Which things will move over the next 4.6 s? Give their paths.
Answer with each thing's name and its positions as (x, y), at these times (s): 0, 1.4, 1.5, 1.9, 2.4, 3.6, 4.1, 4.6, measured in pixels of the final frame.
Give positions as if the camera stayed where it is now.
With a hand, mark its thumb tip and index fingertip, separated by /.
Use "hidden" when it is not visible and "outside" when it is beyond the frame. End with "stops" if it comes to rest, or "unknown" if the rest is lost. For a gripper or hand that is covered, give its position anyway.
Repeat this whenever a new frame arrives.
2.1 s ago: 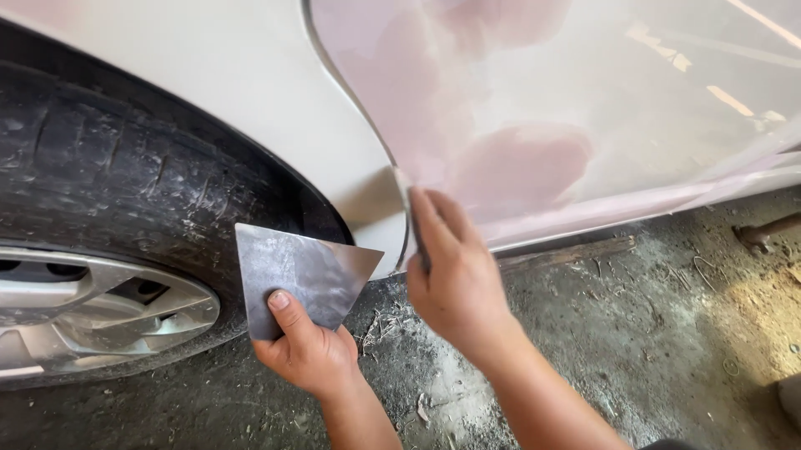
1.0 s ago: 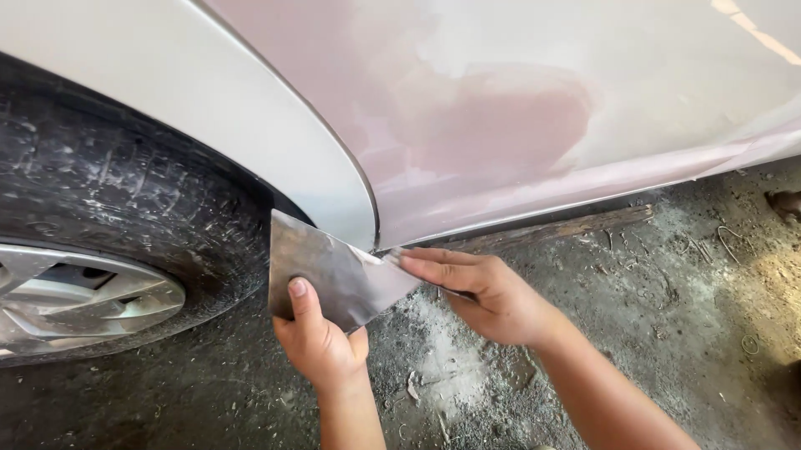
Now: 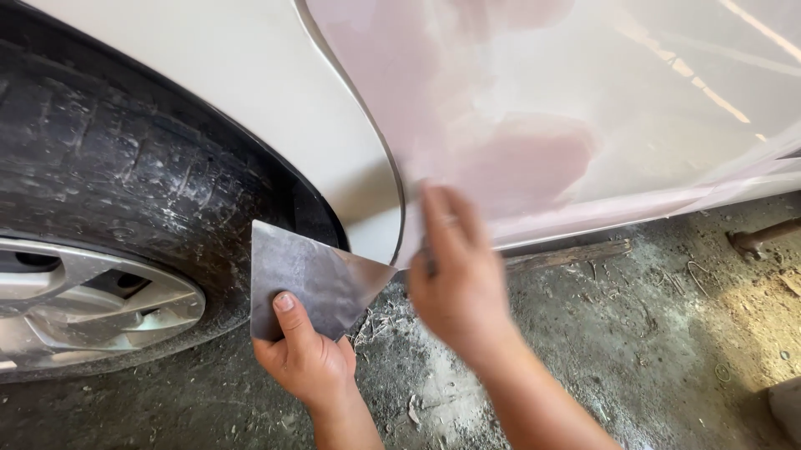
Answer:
large trapezoid metal putty blade: (310, 280) (303, 275) (299, 277) (300, 280) (317, 285) (377, 299) (359, 294) (300, 290)
small rectangular metal putty spreader: (422, 225) (395, 190) (439, 194) (458, 118) (378, 295) (452, 302) (482, 268) (456, 250)
left hand: (279, 297)/(283, 272) (274, 291)/(276, 269) (270, 294)/(273, 271) (268, 300)/(270, 277) (287, 302)/(288, 276) (360, 301)/(357, 284) (344, 302)/(316, 273) (279, 310)/(253, 283)
right hand: (436, 247)/(440, 175) (405, 233)/(410, 151) (444, 215)/(446, 143) (440, 161)/(473, 83) (419, 315)/(365, 267) (460, 346)/(447, 301) (512, 265)/(480, 254) (477, 244)/(458, 237)

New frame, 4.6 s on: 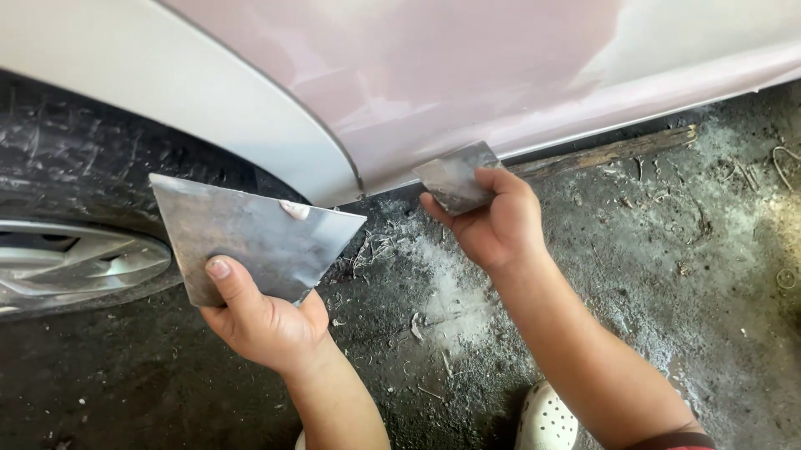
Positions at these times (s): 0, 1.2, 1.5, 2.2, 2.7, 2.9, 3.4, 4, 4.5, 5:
large trapezoid metal putty blade: (250, 243) (247, 228) (247, 229) (245, 230) (246, 230) (252, 230) (277, 225) (323, 222) (250, 245) (257, 236)
small rectangular metal putty spreader: (459, 179) (475, 183) (448, 181) (431, 159) (447, 192) (443, 169) (419, 173) (385, 223) (442, 187) (426, 161)
left hand: (216, 269)/(200, 237) (207, 251)/(203, 214) (207, 249)/(202, 211) (199, 253)/(203, 220) (202, 252)/(204, 221) (209, 253)/(211, 220) (239, 246)/(251, 225) (310, 242)/(314, 231) (225, 269)/(221, 242) (227, 259)/(232, 233)
right hand: (483, 171)/(465, 161) (494, 178)/(483, 161) (468, 173)/(453, 159) (449, 144)/(443, 138) (466, 183)/(458, 168) (458, 159)/(449, 145) (427, 197)/(422, 151) (395, 253)/(372, 232) (461, 189)/(448, 167) (444, 149)/(436, 139)

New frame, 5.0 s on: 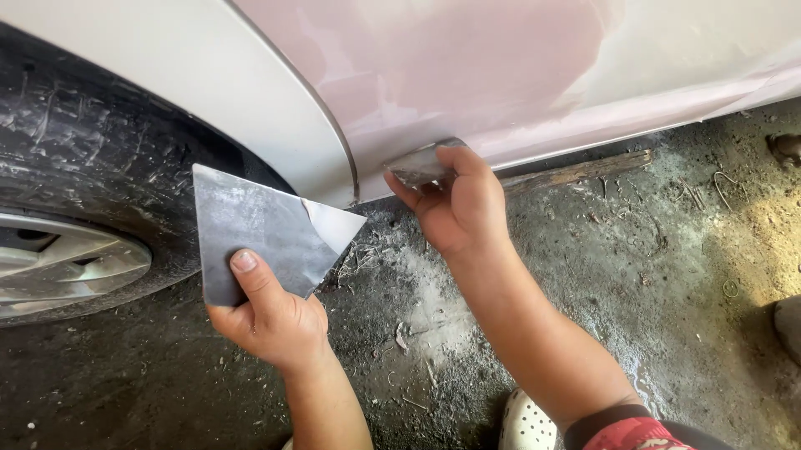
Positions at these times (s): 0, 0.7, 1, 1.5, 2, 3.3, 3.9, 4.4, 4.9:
large trapezoid metal putty blade: (267, 235) (263, 231) (256, 228) (251, 230) (240, 229) (218, 229) (227, 227) (236, 227) (243, 228)
small rectangular metal putty spreader: (425, 164) (452, 179) (444, 149) (441, 188) (420, 161) (389, 165) (443, 174) (438, 143) (484, 165)
left hand: (239, 257)/(239, 233) (231, 256)/(238, 232) (223, 255)/(231, 230) (218, 254)/(224, 227) (205, 256)/(213, 232) (183, 259)/(193, 234) (196, 257)/(205, 233) (202, 255)/(208, 230) (211, 254)/(216, 229)
right hand: (444, 152)/(435, 143) (473, 172)/(465, 158) (464, 135)/(459, 132) (456, 188)/(451, 168) (426, 151)/(424, 144) (404, 158)/(402, 144) (465, 165)/(458, 153) (463, 126)/(457, 125) (507, 155)/(498, 140)

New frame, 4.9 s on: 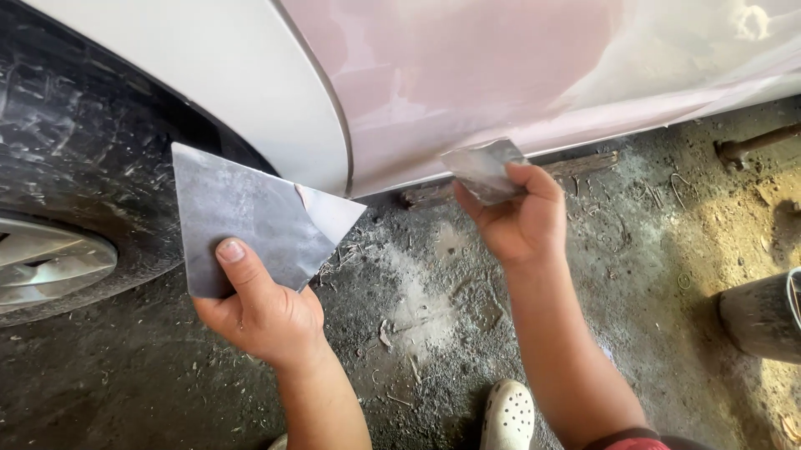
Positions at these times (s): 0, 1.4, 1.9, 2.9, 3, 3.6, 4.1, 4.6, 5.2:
large trapezoid metal putty blade: (255, 224) (271, 232) (271, 227) (264, 226) (265, 226) (252, 222) (256, 223) (253, 220) (236, 221)
small rectangular metal putty spreader: (486, 171) (490, 162) (484, 159) (501, 147) (506, 147) (450, 172) (455, 152) (434, 192) (423, 157)
left hand: (224, 251)/(222, 223) (247, 254)/(229, 227) (252, 253)/(231, 227) (238, 252)/(232, 225) (238, 252)/(235, 225) (223, 251)/(217, 225) (222, 250)/(222, 223) (220, 249)/(217, 222) (201, 251)/(203, 225)
right hand: (511, 164)/(499, 149) (479, 180)/(486, 149) (478, 192)/(478, 152) (523, 132)/(509, 131) (529, 132)/(514, 132) (477, 162)/(461, 153) (481, 137)/(472, 131) (450, 189)/(439, 176) (442, 143)/(435, 136)

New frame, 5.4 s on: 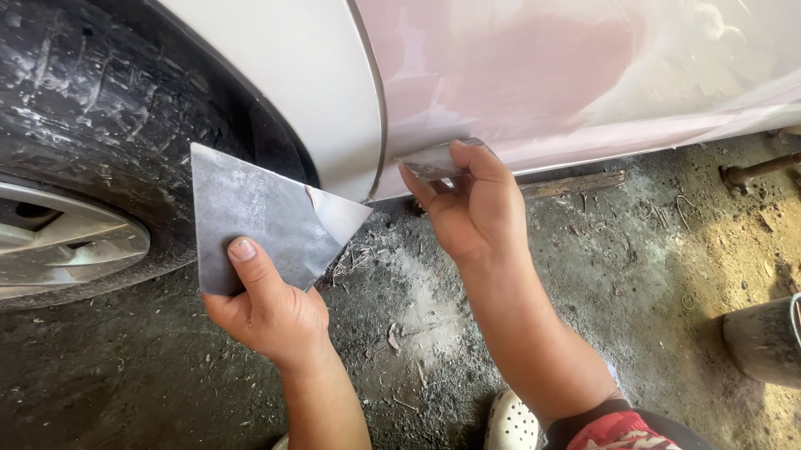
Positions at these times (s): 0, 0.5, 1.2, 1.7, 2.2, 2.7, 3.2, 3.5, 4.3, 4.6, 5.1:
large trapezoid metal putty blade: (268, 221) (287, 214) (295, 223) (347, 226) (390, 237) (338, 241) (324, 233) (319, 230) (307, 226) stops
small rectangular metal putty spreader: (443, 161) (498, 190) (479, 161) (538, 183) (478, 230) (463, 226) (457, 180) (461, 166) (437, 199) (438, 174) (512, 183)
left hand: (238, 247)/(239, 227) (258, 244)/(259, 222) (270, 247)/(266, 222) (324, 240)/(322, 223) (366, 247)/(366, 231) (335, 264)/(319, 247) (309, 253)/(305, 240) (299, 253)/(300, 241) (288, 247)/(288, 230) (292, 249)/(295, 237) (292, 248)/(289, 230)
right hand: (460, 149)/(455, 143) (528, 181)/(512, 168) (504, 150)/(494, 146) (543, 223)/(546, 171) (496, 259)/(466, 218) (471, 242)/(461, 208) (479, 174)/(463, 161) (484, 157)/(476, 149) (457, 198)/(444, 181) (460, 167)/(448, 156) (525, 203)/(534, 150)

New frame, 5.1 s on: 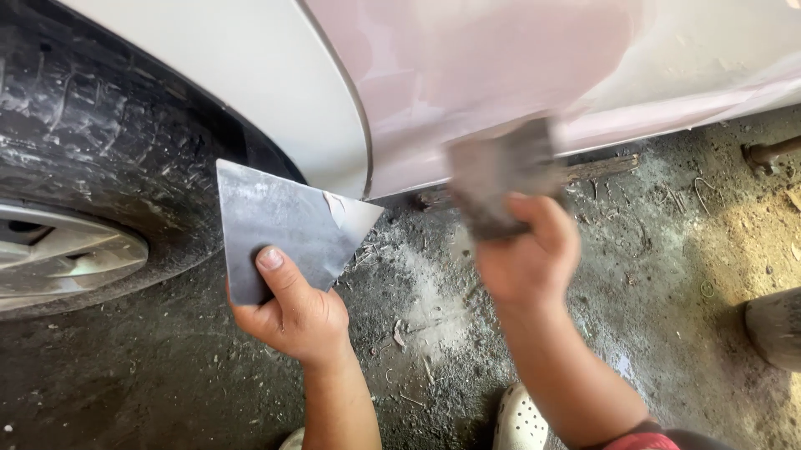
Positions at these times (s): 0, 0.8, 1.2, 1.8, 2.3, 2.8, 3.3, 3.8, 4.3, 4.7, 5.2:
large trapezoid metal putty blade: (289, 231) (363, 229) (353, 226) (355, 225) (366, 223) (373, 225) (389, 222) (388, 218) (346, 229) (310, 243) (300, 237)
small rectangular metal putty spreader: (503, 175) (502, 184) (497, 159) (616, 150) (561, 173) (596, 137) (536, 152) (581, 136) (479, 185) (477, 180) (472, 186)
left hand: (267, 252)/(269, 233) (329, 238)/(321, 206) (321, 237)/(312, 204) (326, 236)/(317, 204) (343, 233)/(330, 206) (355, 231)/(341, 210) (373, 228)/(361, 207) (371, 225)/(359, 201) (333, 242)/(317, 219) (297, 261)/(285, 239) (282, 257)/(274, 241)
right hand: (517, 196)/(526, 138) (523, 187)/(504, 171) (525, 149)/(506, 143) (636, 163)/(619, 130) (563, 176)/(588, 142) (590, 145)/(618, 118) (528, 164)/(538, 135) (559, 151)/(584, 118) (474, 197)/(481, 166) (465, 183)/(490, 155) (457, 193)/(488, 165)

